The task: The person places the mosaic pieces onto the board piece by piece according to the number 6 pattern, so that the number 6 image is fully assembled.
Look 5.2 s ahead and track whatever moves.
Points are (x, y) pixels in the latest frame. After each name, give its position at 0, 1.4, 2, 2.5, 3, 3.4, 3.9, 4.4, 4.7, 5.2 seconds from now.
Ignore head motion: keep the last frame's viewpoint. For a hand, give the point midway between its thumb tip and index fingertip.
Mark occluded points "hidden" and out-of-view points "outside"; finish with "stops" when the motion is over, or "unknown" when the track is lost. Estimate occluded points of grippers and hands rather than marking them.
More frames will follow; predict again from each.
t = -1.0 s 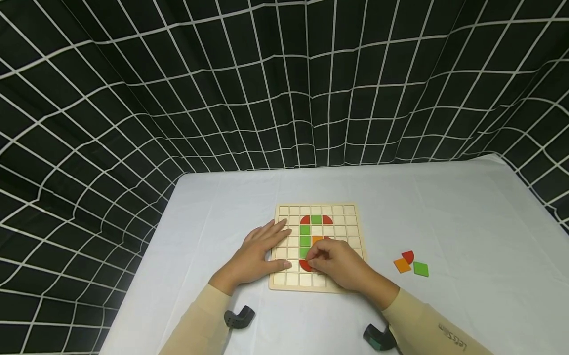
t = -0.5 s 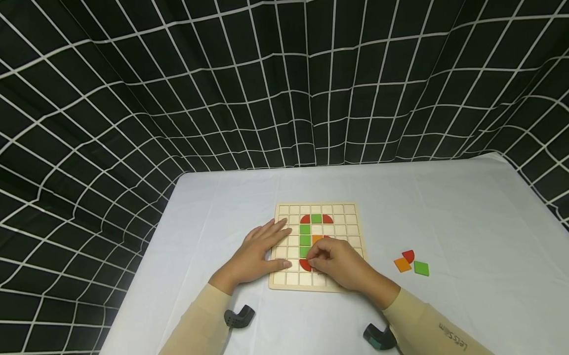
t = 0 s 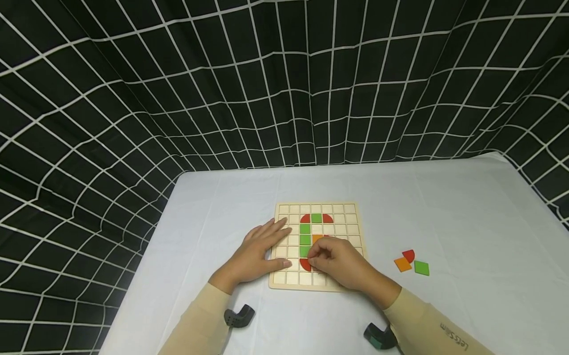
right hand: (315, 262) (319, 253) (331, 241) (342, 233) (354, 229) (362, 226) (379, 223) (394, 225) (401, 225) (411, 231)

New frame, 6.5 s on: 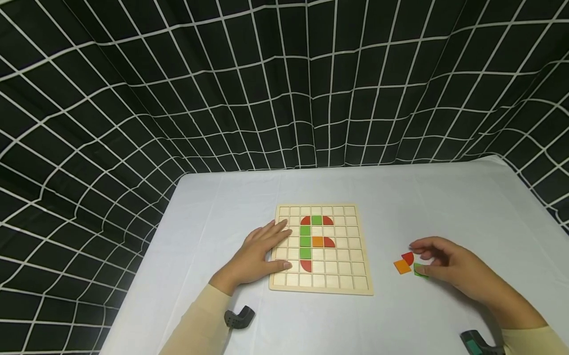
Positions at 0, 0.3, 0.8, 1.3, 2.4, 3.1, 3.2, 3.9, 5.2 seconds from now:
green square mosaic piece: (421, 269) (422, 270) (424, 264) (426, 261) (426, 248) (417, 250) (416, 250) (406, 253) (379, 260)
right hand: (419, 258) (420, 262) (427, 265) (429, 262) (433, 247) (428, 245) (427, 246) (414, 248) (389, 256)

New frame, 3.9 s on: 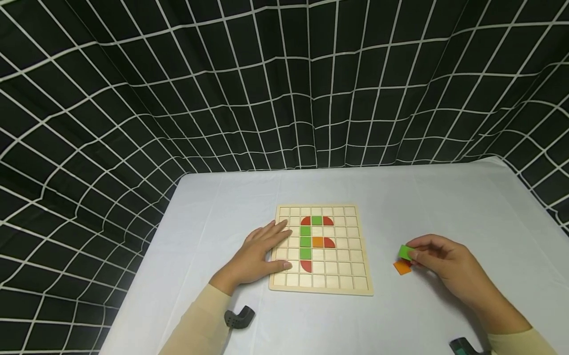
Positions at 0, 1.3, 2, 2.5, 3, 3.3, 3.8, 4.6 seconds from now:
green square mosaic piece: (406, 253) (379, 261) (363, 263) (346, 261) (333, 262) (328, 261) (322, 262) (319, 264)
right hand: (414, 249) (389, 257) (371, 261) (354, 259) (340, 260) (335, 259) (329, 261) (327, 262)

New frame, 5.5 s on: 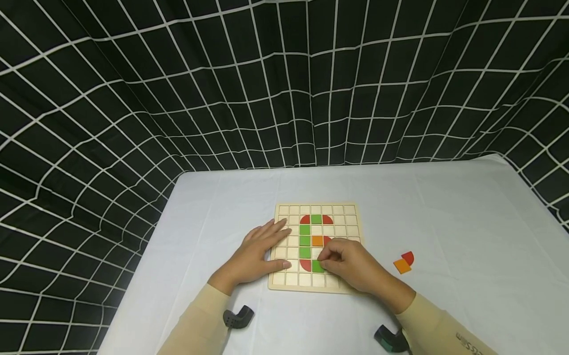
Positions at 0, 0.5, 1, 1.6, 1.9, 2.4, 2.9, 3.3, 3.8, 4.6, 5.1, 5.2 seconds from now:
right hand: (326, 265) (327, 262) (327, 261) (327, 261) (330, 256) (338, 248) (352, 237) (364, 229) (377, 222) (404, 217) (407, 231) (408, 234)

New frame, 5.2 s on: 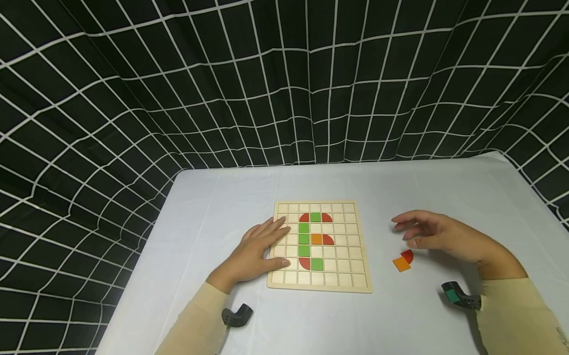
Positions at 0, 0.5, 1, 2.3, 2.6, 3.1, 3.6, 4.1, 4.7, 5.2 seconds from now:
red quarter-circle mosaic piece: (407, 255) (408, 255) (407, 252) (404, 239) (411, 227) (413, 225) (417, 223) (411, 226) (410, 222) (406, 221)
right hand: (408, 233) (405, 247) (406, 251) (406, 243) (410, 230) (415, 233) (414, 227) (411, 230) (409, 226) (407, 224)

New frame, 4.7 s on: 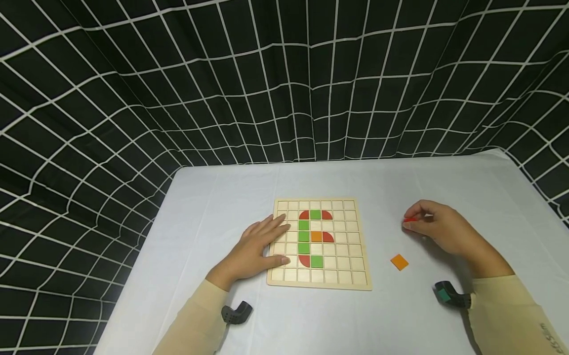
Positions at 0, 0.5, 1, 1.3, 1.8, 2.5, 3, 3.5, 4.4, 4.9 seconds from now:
red quarter-circle mosaic piece: (411, 220) (407, 219) (405, 219) (402, 220) (397, 225) (388, 228) (378, 233) (366, 239) (351, 250) (343, 253)
right hand: (409, 223) (408, 221) (407, 222) (402, 222) (402, 221) (394, 223) (385, 229) (374, 237) (362, 248) (351, 251)

